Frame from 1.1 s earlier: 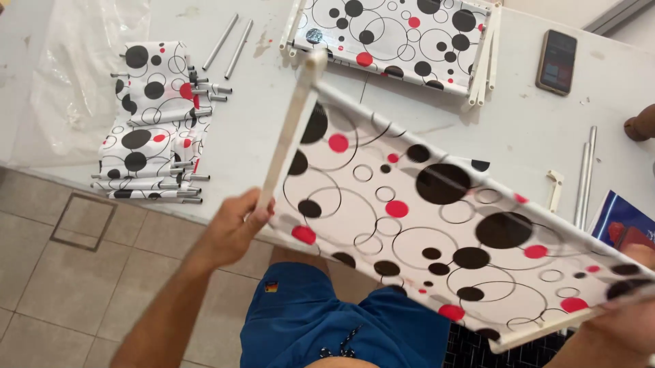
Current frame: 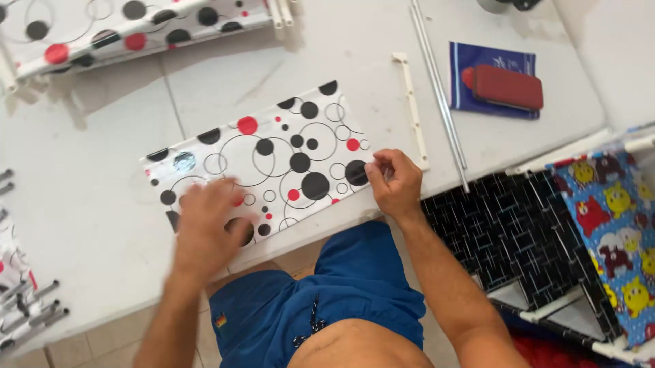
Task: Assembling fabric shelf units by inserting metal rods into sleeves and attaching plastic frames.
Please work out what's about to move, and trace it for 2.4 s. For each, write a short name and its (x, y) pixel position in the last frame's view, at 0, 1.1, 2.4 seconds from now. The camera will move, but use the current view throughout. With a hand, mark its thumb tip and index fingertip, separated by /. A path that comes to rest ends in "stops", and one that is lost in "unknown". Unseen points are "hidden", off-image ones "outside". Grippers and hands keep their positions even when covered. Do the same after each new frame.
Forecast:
polka-dot fabric sheet: (261, 169) (212, 159) (218, 159)
long metal rod: (440, 82) (428, 125) (309, 238)
left hand: (244, 207)/(236, 188) (306, 221)/(303, 214) (311, 223)/(306, 217)
right hand: (367, 160)/(374, 155) (495, 191)/(489, 183) (365, 227)/(362, 218)

